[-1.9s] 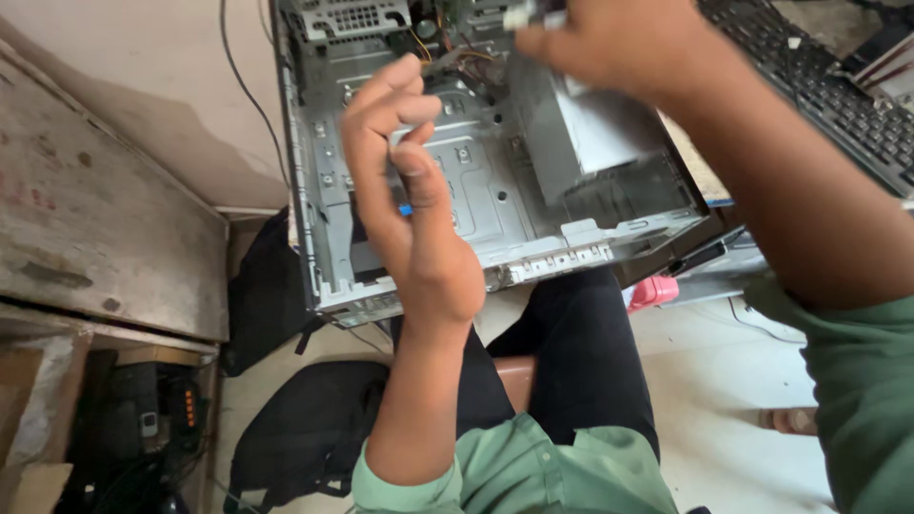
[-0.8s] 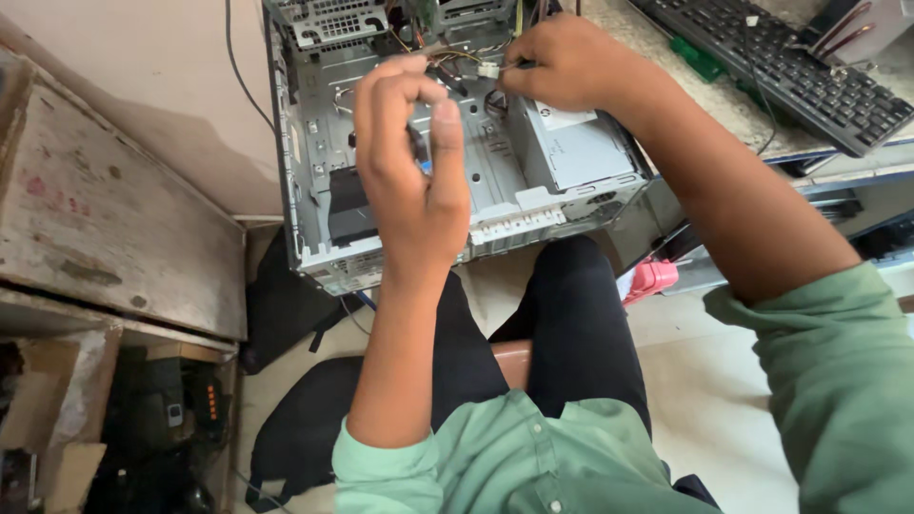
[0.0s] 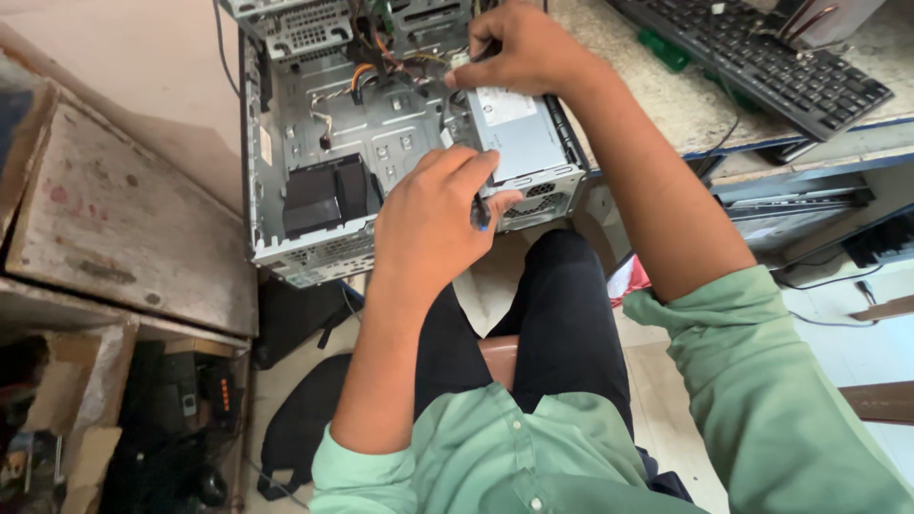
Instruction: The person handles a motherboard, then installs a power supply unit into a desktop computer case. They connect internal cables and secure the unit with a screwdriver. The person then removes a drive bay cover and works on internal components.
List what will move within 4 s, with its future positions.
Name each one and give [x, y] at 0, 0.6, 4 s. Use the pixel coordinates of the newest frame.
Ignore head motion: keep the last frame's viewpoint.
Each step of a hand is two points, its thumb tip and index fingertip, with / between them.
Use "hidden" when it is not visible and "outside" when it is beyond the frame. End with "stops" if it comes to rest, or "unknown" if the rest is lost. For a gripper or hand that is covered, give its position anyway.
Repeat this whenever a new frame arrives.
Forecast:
black data cable with blue connector: [480, 210] [363, 162] [427, 136]
left hand: [515, 196]/[494, 157] [399, 111]/[407, 95] [515, 219]/[478, 139]
right hand: [455, 85]/[497, 67] [470, 83]/[505, 61] [542, 26]/[514, 40]

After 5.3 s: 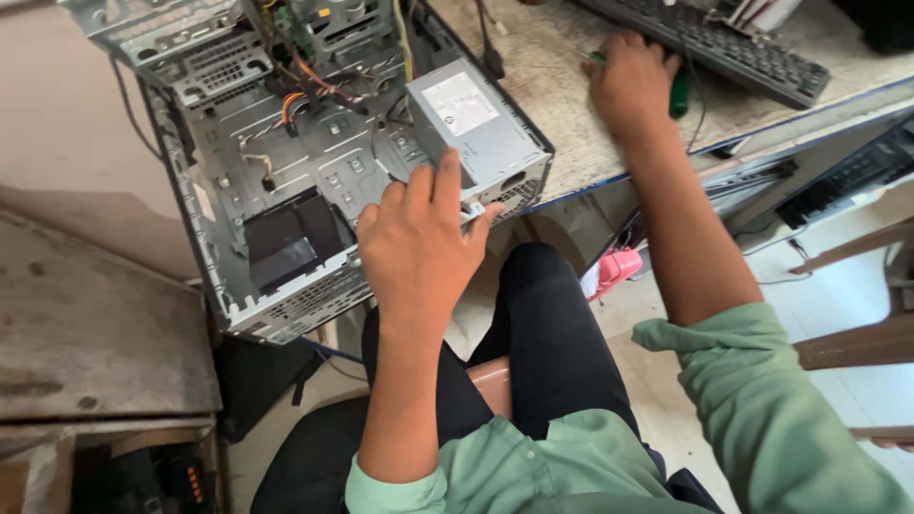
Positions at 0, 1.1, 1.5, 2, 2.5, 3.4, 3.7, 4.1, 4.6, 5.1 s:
grey power supply unit with cables: [476, 128] [470, 129] [475, 130] [476, 125] [475, 128] [509, 157] [502, 153] [474, 120] stops
long green-handled screwdriver: [601, 57] [730, 59] [704, 116] [605, 204] [610, 203] [582, 206] [608, 246] [668, 248] [618, 221] [598, 236]
left hand: [496, 213]/[446, 152] [491, 210]/[442, 152] [504, 208]/[444, 148] [503, 209]/[457, 160] [497, 206]/[460, 157] [498, 164]/[451, 152] [499, 169]/[458, 147] [492, 178]/[456, 144] [489, 188]/[462, 152] [492, 181]/[474, 154]
right hand: [592, 59]/[607, 49] [710, 85]/[720, 80] [696, 101]/[700, 107] [535, 171]/[576, 193] [543, 163]/[571, 190] [527, 174]/[553, 199] [544, 209]/[559, 228] [574, 207]/[590, 213] [558, 153]/[561, 156] [511, 197]/[557, 225]

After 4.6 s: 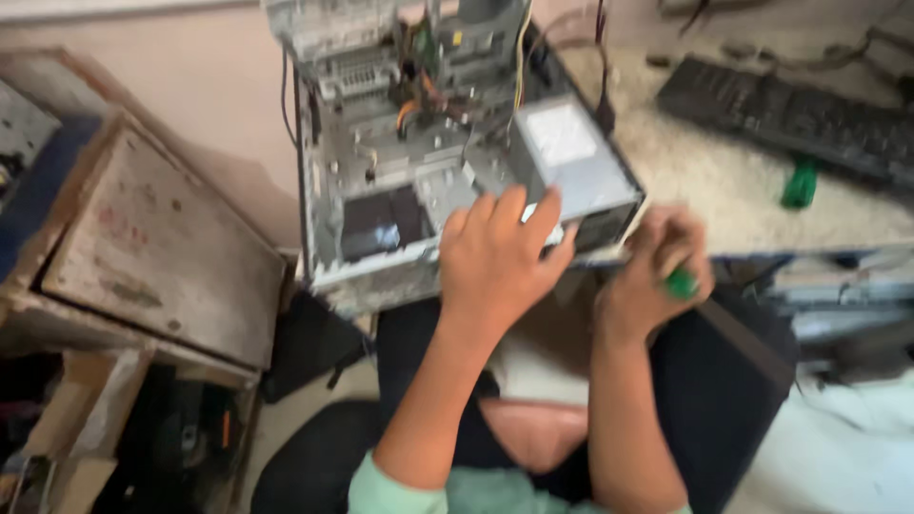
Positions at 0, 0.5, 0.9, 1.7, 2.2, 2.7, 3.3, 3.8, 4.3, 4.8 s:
long green-handled screwdriver: [700, 300] [673, 310] [698, 298] [714, 305] [702, 281] [681, 298] [678, 318] [676, 322] [680, 325] [690, 324]
small metal screw: hidden hidden hidden [616, 241] [619, 222] [622, 203] [608, 210] [600, 205] [608, 212] [615, 209]
left hand: [568, 230]/[551, 190] [573, 224]/[563, 194] [570, 229]/[551, 208] [610, 256]/[620, 239] [594, 248]/[606, 237] [608, 222]/[622, 195] [599, 220]/[620, 204] [595, 219]/[611, 201] [600, 215]/[619, 203] [604, 217]/[623, 205]
right hand: [650, 215]/[653, 218] [589, 246]/[631, 286] [603, 227]/[644, 277] [627, 242]/[685, 275] [634, 260]/[684, 284] [696, 310]/[677, 302] [695, 334]/[678, 333] [694, 337]/[677, 340] [695, 337]/[679, 338] [708, 339]/[688, 337]

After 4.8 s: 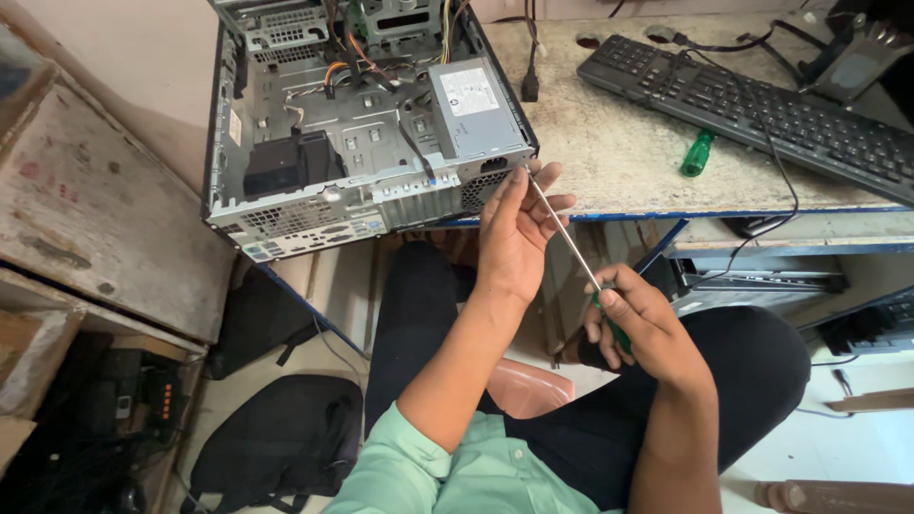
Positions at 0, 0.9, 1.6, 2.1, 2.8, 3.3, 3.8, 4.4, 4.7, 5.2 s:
long green-handled screwdriver: [591, 280] [572, 276] [569, 278] [574, 282] [580, 286] [651, 225] [567, 142] [563, 149] [567, 150] [579, 143]
left hand: [514, 176]/[535, 166] [518, 174]/[539, 163] [515, 176]/[536, 167] [508, 173]/[535, 167] [508, 169]/[533, 165] [513, 170]/[537, 165] [514, 166]/[535, 167] [520, 170]/[532, 183] [518, 173]/[534, 186] [525, 176]/[540, 191]
right hand: [605, 292]/[591, 293] [581, 305]/[566, 302] [581, 304]/[560, 299] [585, 308]/[567, 305] [592, 314]/[578, 315] [611, 248]/[601, 250] [542, 182]/[539, 159] [537, 198]/[536, 166] [541, 193]/[537, 168] [538, 169]/[546, 169]

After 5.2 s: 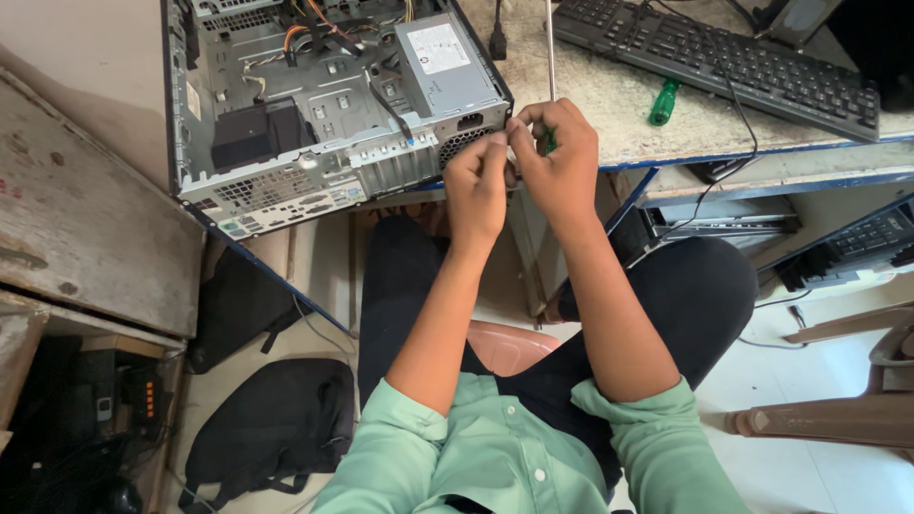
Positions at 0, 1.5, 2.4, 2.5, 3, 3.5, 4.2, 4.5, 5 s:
long green-handled screwdriver: [551, 97] [587, 110] [550, 98] [550, 92] [541, 90] [546, 90] [551, 87] [552, 80] [561, 94]
left hand: [500, 135]/[515, 149] [499, 134]/[501, 115] [495, 126]/[498, 116] [494, 124]/[496, 114] [488, 123]/[494, 90] [488, 123]/[481, 107] [486, 126]/[497, 116] [489, 124]/[500, 112] [493, 118]/[496, 104]
right hand: [513, 125]/[521, 125] [536, 213]/[557, 100] [504, 132]/[511, 123] [502, 132]/[510, 126] [497, 127]/[501, 126] [498, 124]/[507, 129] [501, 124]/[527, 122] [498, 123]/[529, 115] [537, 132]/[570, 82]

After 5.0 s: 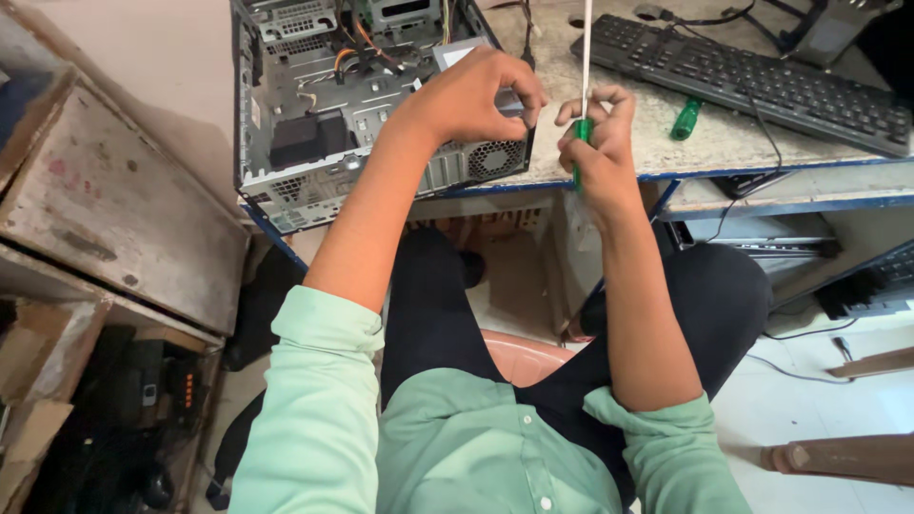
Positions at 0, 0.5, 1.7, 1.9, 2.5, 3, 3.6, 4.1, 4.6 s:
long green-handled screwdriver: [584, 109] [585, 205] [583, 225] [584, 224] [593, 221] [601, 222] [595, 227] [575, 229] [578, 234]
left hand: [519, 129]/[523, 116] [521, 130]/[544, 108] [518, 134]/[539, 126] [516, 132]/[539, 125] [519, 133]/[538, 129] [522, 133]/[544, 124] [549, 186]/[578, 170] [561, 176]/[570, 174] [565, 187]/[580, 178]
right hand: [561, 143]/[593, 98] [585, 242]/[590, 211] [587, 249]/[596, 229] [588, 249]/[595, 228] [601, 251]/[604, 222] [597, 228]/[621, 225] [595, 242]/[607, 240] [588, 282]/[596, 261] [579, 288]/[622, 267]

